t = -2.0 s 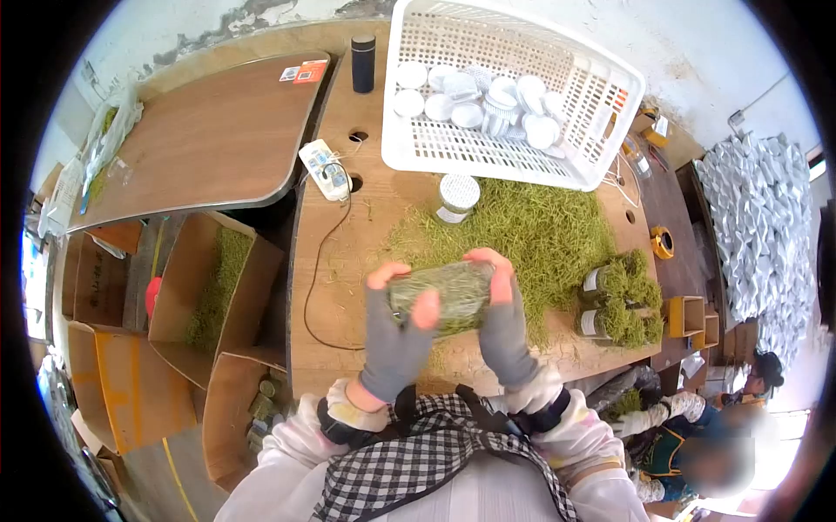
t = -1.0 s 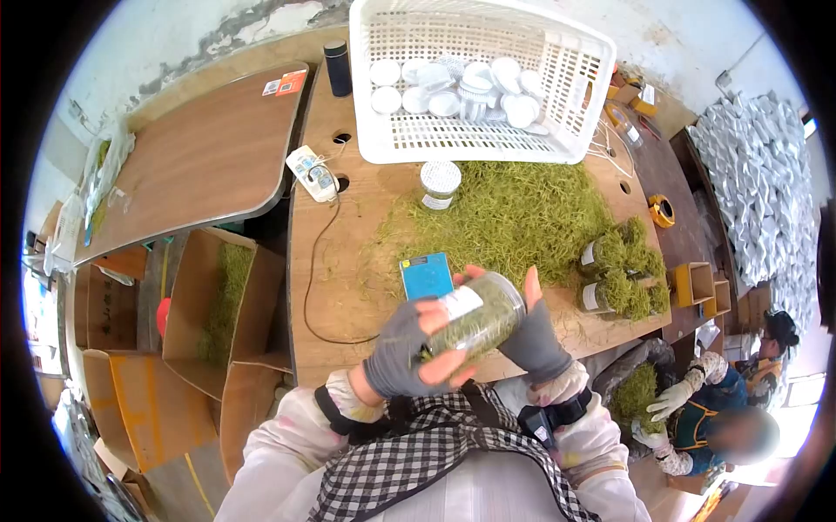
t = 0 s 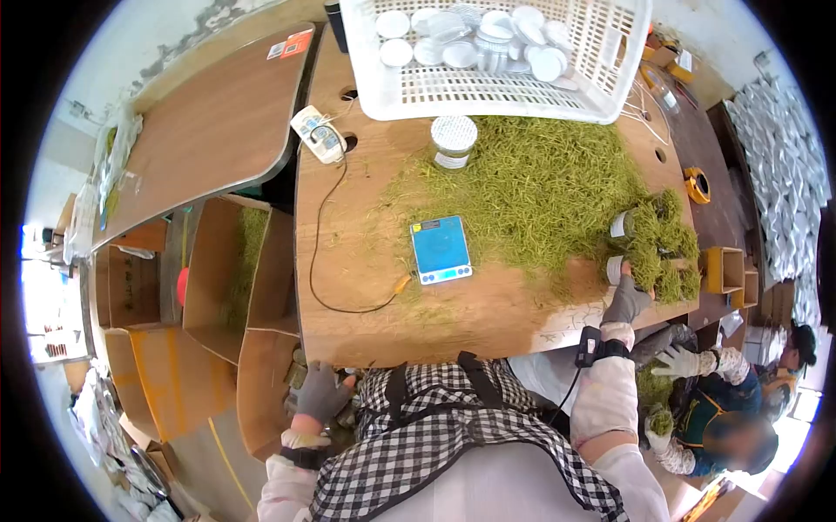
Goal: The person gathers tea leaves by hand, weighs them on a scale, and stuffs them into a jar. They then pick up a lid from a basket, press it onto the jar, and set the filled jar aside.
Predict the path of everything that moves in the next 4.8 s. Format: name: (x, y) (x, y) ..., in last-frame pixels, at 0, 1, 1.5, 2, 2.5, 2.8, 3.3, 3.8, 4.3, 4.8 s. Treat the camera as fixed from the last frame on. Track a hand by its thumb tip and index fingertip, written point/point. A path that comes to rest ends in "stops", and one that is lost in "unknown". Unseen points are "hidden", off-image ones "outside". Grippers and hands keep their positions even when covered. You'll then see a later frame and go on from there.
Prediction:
clear plastic jar of tea leaves: (631, 270) (439, 237) (438, 234) (438, 234) (445, 227) (446, 232) (446, 235) (438, 229) (450, 233) (436, 222)
left hand: (350, 379)/(330, 359) (348, 336)/(332, 312) (362, 316)/(347, 290) (422, 264)/(388, 219) (439, 241)/(439, 218) (440, 240)/(439, 225) (440, 235)/(434, 225) (434, 239)/(414, 210) (440, 242)/(438, 220) (435, 230)/(430, 216)
right hand: (627, 259)/(647, 269) (439, 259)/(482, 222) (469, 315)/(471, 299) (472, 259)/(489, 213) (452, 240)/(456, 225) (493, 238)/(502, 219) (531, 243)/(543, 239) (452, 228)/(458, 221) (457, 236)/(457, 219) (555, 74)/(579, 74)

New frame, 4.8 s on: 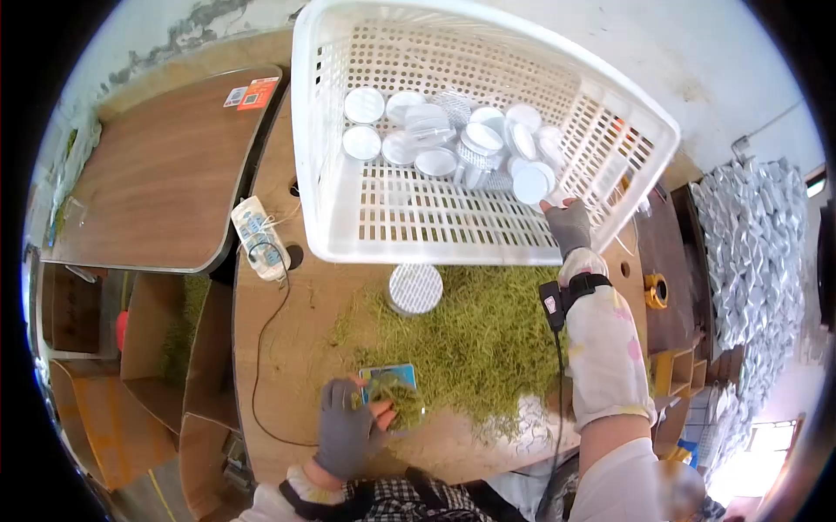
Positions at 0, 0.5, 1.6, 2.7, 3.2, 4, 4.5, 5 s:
clear plastic jar of tea leaves: (389, 398) (390, 399) (387, 413) (399, 393) (389, 396) (378, 393) (374, 433) (346, 486)
round white jar lid: (529, 185) (526, 191) (445, 418) (484, 436) (414, 405) (379, 412) (385, 490) outside
left hand: (389, 412)/(384, 400) (387, 411)/(380, 399) (391, 435)/(398, 416) (356, 451)/(355, 437) (392, 440)/(365, 410) (382, 431)/(349, 383) (308, 442)/(341, 424) (351, 515)/(336, 467)
right hand: (541, 202)/(566, 200) (536, 195)/(545, 189) (433, 411)/(446, 389) (486, 425)/(482, 409) (392, 407)/(421, 378) (372, 417)/(377, 380) (369, 497)/(382, 447) outside

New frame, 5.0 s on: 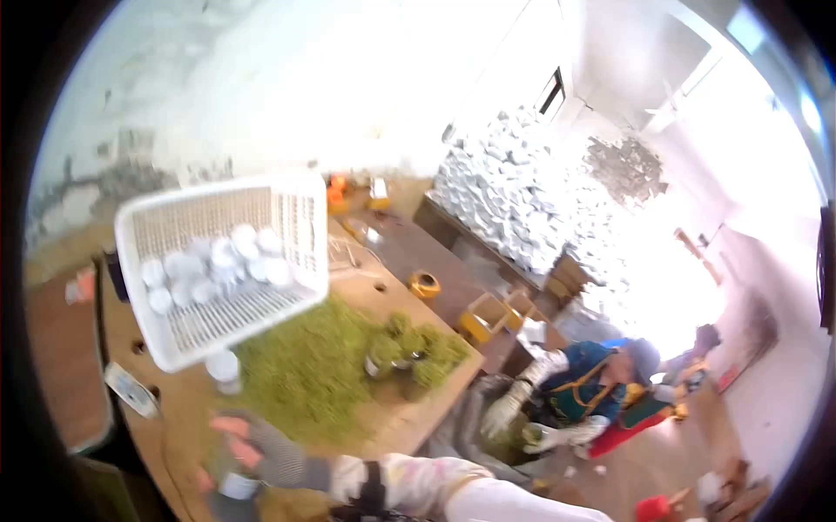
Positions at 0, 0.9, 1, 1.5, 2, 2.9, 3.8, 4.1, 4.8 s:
clear plastic jar of tea leaves: (238, 475) (249, 473) (254, 471) (280, 470) (275, 469) (284, 516) hidden hidden hidden
clear plastic jar of tea leaves: (423, 376) (423, 376) (423, 376) (423, 376) (423, 376) (423, 376) (368, 409) (273, 440) (253, 442)
round white jar lid: (249, 440) (274, 448) (282, 452) (307, 454) (289, 447) (304, 499) hidden hidden hidden
left hand: (239, 476)/(215, 449) (259, 498)/(213, 471) (236, 484)/(214, 456) (255, 467)/(252, 458) (243, 467)/(255, 460) (291, 521)/(258, 500) outside outside outside
right hand: (243, 452)/(229, 437) (265, 426)/(233, 417) (277, 439)/(247, 418) (302, 439)/(277, 426) (313, 424)/(297, 418) (329, 454)/(322, 453) (363, 420)/(380, 378) (275, 458)/(273, 403) (325, 467)/(314, 435)

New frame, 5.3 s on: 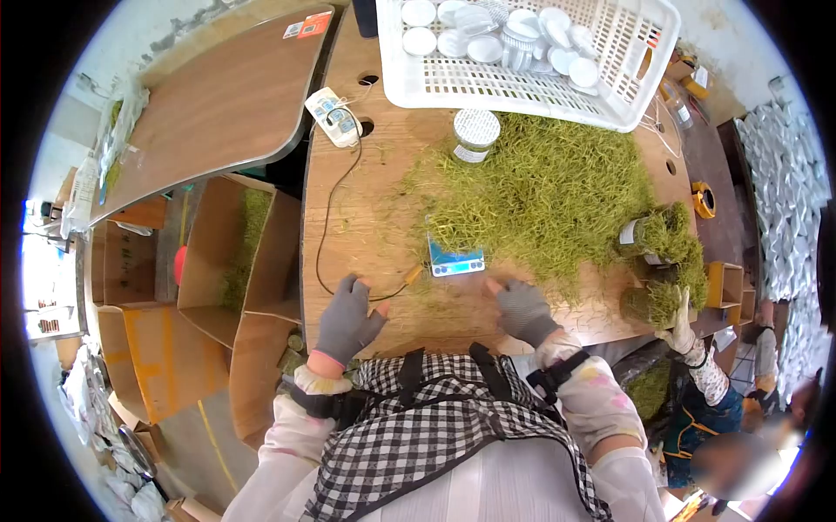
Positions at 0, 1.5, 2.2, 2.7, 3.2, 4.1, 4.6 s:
clear plastic jar of tea leaves: (458, 228) (458, 228) (458, 228) (458, 228) (461, 225) (458, 211) (460, 212)
left hand: (386, 304)/(368, 276) (437, 242)/(425, 204) (411, 271)/(390, 236) (440, 250)/(429, 215) (447, 233)/(447, 215) (464, 240)/(463, 213) (466, 244)/(464, 216)
right hand: (495, 303)/(487, 281) (525, 266)/(528, 242) (532, 286)/(544, 259) (484, 254)/(505, 211) (467, 237)/(477, 212) (509, 52)/(537, 34) (515, 52)/(541, 28)

